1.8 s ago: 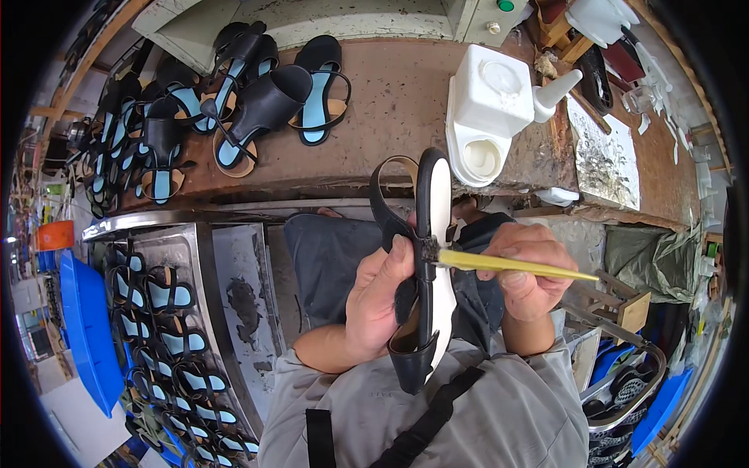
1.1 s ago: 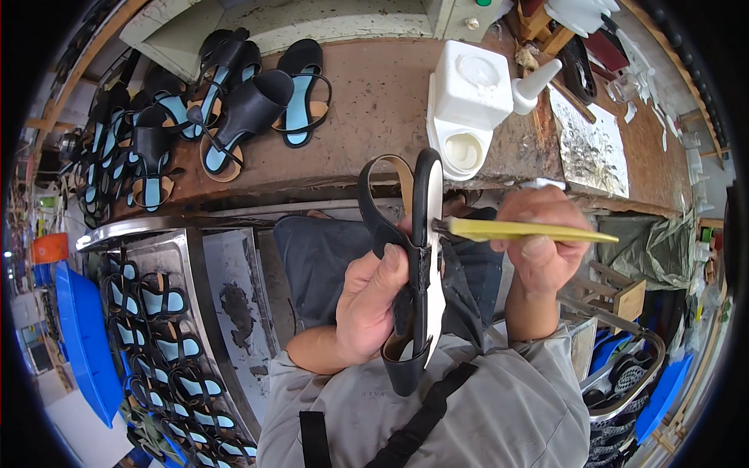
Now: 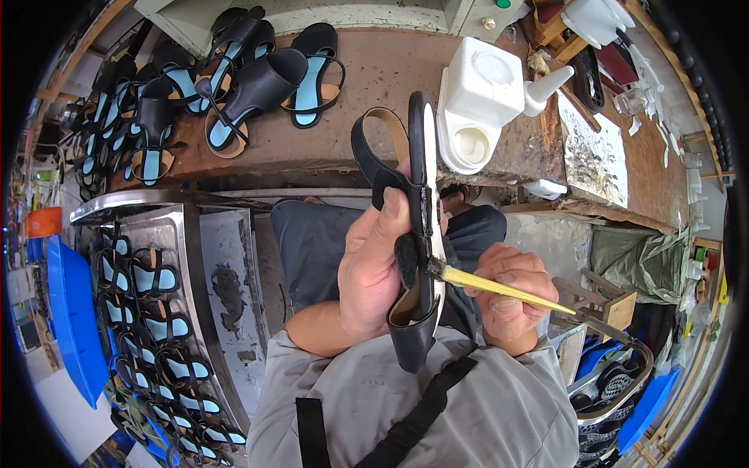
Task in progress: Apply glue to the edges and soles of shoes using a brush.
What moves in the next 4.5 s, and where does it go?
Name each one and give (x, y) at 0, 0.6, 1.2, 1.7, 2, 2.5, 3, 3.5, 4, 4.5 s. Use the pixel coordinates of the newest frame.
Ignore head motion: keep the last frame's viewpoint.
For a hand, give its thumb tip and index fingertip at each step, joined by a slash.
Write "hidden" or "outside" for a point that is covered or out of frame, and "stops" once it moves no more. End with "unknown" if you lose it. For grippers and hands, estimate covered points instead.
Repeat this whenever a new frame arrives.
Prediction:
black slingback sandal: (419, 234) (421, 232) (422, 251) (419, 249) (416, 251) (402, 248) (374, 244) (348, 117) (360, 158) (336, 182)
yellow glue brush: (497, 289) (504, 320) (518, 281) (513, 289) (511, 317) (504, 310) (477, 274) (448, 223) (472, 229) (504, 165)
left hand: (372, 188)/(429, 180) (378, 187)/(432, 176) (373, 213)/(430, 193) (375, 205)/(425, 191) (372, 207)/(426, 194) (357, 203)/(413, 187) (322, 204)/(398, 191) (244, 99)/(297, 63) (393, 246)/(386, 202) (357, 231)/(349, 219)
right hand: (488, 295)/(500, 276) (493, 324)/(499, 309) (507, 285)/(514, 268) (505, 299)/(508, 280) (499, 328)/(503, 306) (494, 325)/(499, 302) (461, 282)/(467, 255) (436, 204)/(423, 204) (456, 211)/(441, 209) (503, 161)/(496, 161)

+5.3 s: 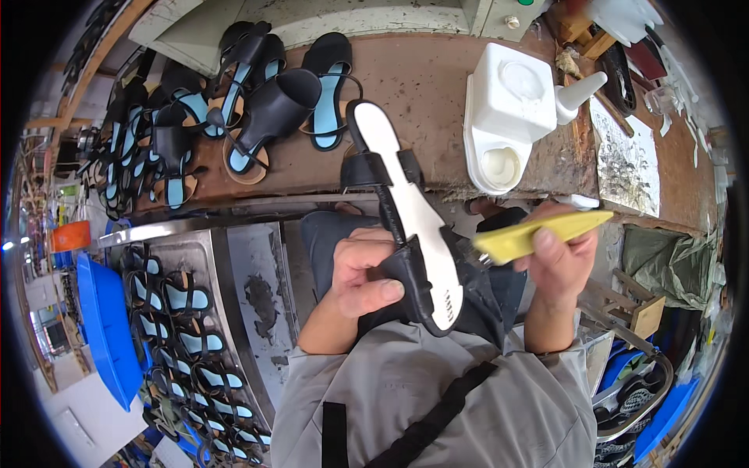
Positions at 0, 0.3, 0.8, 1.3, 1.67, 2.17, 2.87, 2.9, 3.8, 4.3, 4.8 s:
black slingback sandal: (407, 218) (398, 247) (396, 276) (405, 293) (417, 302) (370, 294) (353, 272) (361, 273) (352, 221) (427, 327) (437, 326)
yellow glue brush: (541, 236) (501, 283) (494, 346) (500, 381) (514, 384) (513, 368) (524, 370) (539, 361) (486, 264) (541, 312) (524, 323)
left hand: (400, 293)/(410, 273) (396, 342)/(404, 314) (391, 371)/(402, 333) (396, 378)/(408, 338) (400, 394)/(413, 359) (370, 373)/(386, 330) (367, 363)/(368, 325) (363, 360)/(366, 324) (328, 290)/(301, 248) (402, 331)/(426, 280) (421, 352)/(437, 289)
right hand: (538, 235)/(533, 220) (489, 292)/(493, 274) (484, 361)/(490, 330) (487, 388)/(494, 369) (506, 393)/(507, 374) (499, 379)/(501, 362) (537, 365)/(532, 346) (550, 373)/(541, 353) (482, 226)/(465, 244) (531, 316)/(536, 290) (501, 324)/(515, 309)

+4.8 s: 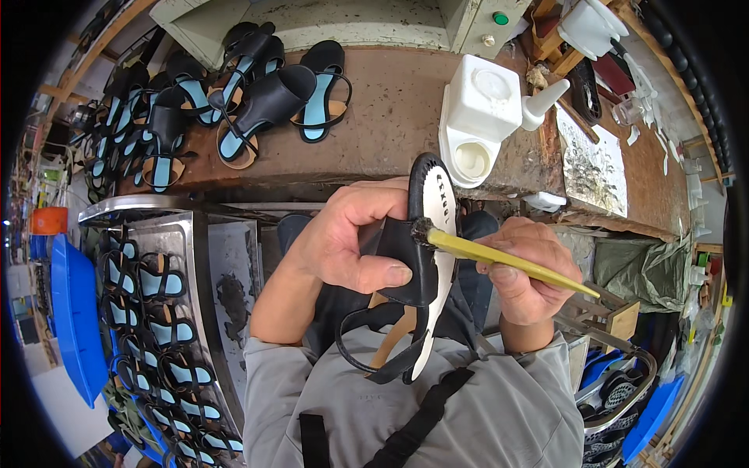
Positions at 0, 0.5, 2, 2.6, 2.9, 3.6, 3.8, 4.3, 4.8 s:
black slingback sandal: (424, 267) (426, 272) (429, 295) (427, 298) (431, 285) (439, 277) (438, 273) (437, 268) (439, 286)
yellow glue brush: (506, 260) (508, 296) (523, 299) (522, 211) (528, 286) (508, 306) (508, 312) (507, 333) (532, 300)
left hand: (410, 289)/(421, 236) (403, 278)/(420, 233) (420, 306)/(429, 253) (400, 313)/(429, 239) (418, 273)/(412, 202) (423, 248)/(408, 194) (422, 241)/(406, 187) (419, 232)/(404, 180) (431, 277)/(415, 212)
right hand: (485, 266)/(496, 245) (485, 300)/(499, 282) (510, 314)/(514, 289) (524, 227)/(508, 214) (516, 292)/(521, 273) (487, 312)/(506, 296) (488, 317)/(506, 301) (485, 334)/(503, 320) (512, 305)/(526, 288)

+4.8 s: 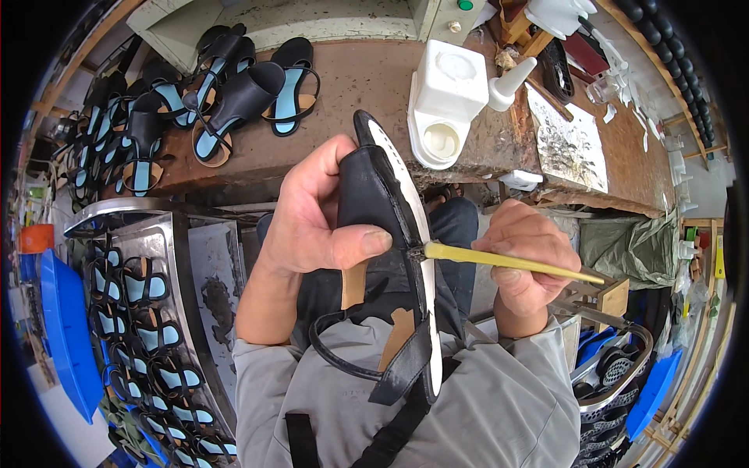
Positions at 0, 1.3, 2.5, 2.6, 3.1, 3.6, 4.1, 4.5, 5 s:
black slingback sandal: (404, 252) (305, 114) (323, 152) (327, 149) (359, 139) (361, 160) (372, 183) (390, 202) (354, 182)
yellow glue brush: (506, 262) (432, 212) (471, 155) (466, 155) (483, 161) (464, 239) (477, 300) (498, 279) (494, 252)
left hand: (394, 241)/(374, 180) (208, 132)/(167, 89) (332, 193)/(340, 196) (336, 190)/(343, 194) (372, 192)/(375, 194) (370, 240)/(378, 238) (384, 275)/(392, 266) (396, 305)/(399, 300) (346, 263)/(359, 256)
right hand: (485, 269)/(498, 249) (417, 190)/(407, 196) (461, 153)/(459, 150) (457, 153)/(456, 150) (480, 162)/(472, 156) (450, 247)/(452, 229) (455, 303)/(468, 284) (488, 289)/(488, 273) (492, 259)/(486, 241)

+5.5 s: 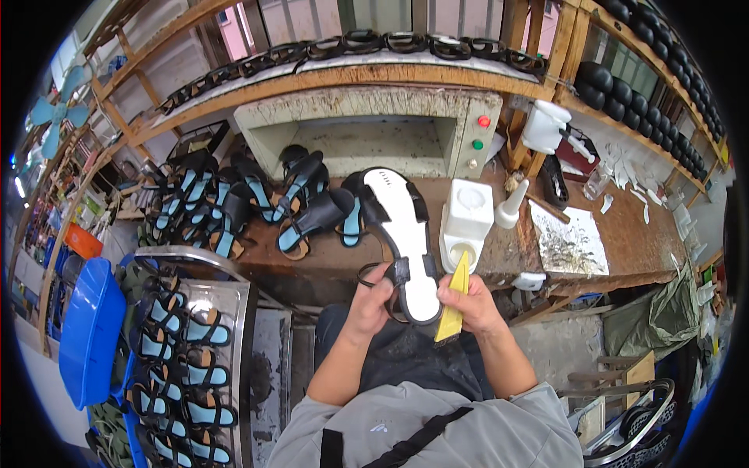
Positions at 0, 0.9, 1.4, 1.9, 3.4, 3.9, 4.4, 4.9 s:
black slingback sandal: (404, 240) outside outside hidden hidden hidden hidden hidden
yellow glue brush: (454, 298) (465, 109) (533, 131) (523, 184) (411, 265) (433, 279) (472, 298) (448, 329)
black slingback sandal: (315, 220) (315, 220) (315, 220) (315, 220) (404, 369) (416, 368) (395, 348) (409, 344)
left hand: (389, 283)/(405, 265) outside outside (331, 230)/(334, 224) (368, 396)/(387, 373) (405, 349)/(432, 350) (375, 310)/(407, 305) (383, 312)/(420, 314)
right hand: (442, 290)/(437, 292) (443, 97)/(437, 109) (524, 112)/(513, 123) (528, 178)/(514, 183) (408, 269)/(399, 248) (425, 286)/(427, 260) (472, 302)/(463, 290) (438, 336)/(443, 319)

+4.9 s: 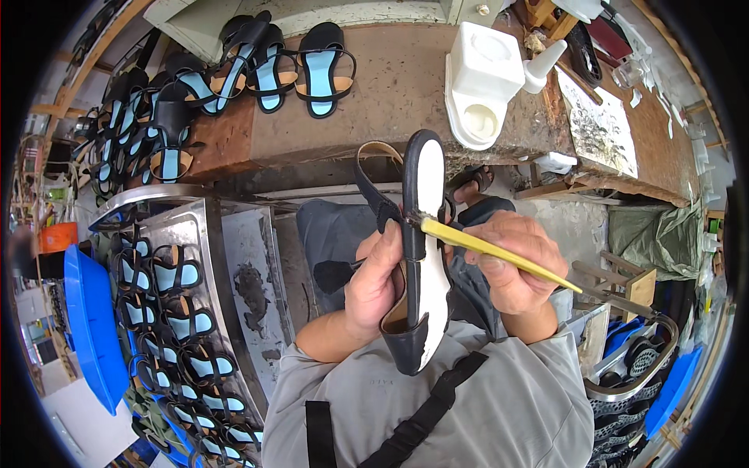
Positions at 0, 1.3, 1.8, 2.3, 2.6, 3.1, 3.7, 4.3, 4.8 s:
yellow glue brush: (491, 250) (538, 150) (502, 136) (524, 141) (503, 148) (503, 208) (515, 259) (529, 272) (536, 240)
black slingback sandal: (421, 253) (387, 202) (386, 182) (410, 177) (419, 192) (418, 198) (424, 199) (423, 204) (430, 219)
left hand: (382, 217)/(440, 213) (357, 158)/(397, 152) (363, 130)/(392, 132) (382, 120)/(420, 124) (376, 137)/(421, 130) (376, 149)/(430, 140) (383, 149)/(422, 128) (385, 155)/(438, 149) (394, 180)/(444, 167)
right hand: (473, 259)/(484, 234) (532, 147)/(527, 145) (492, 133)/(493, 130) (523, 138)/(520, 136) (486, 157)/(488, 143) (494, 217)/(494, 201) (501, 268)/(508, 245) (516, 286)/(519, 262) (524, 249)/(524, 229)

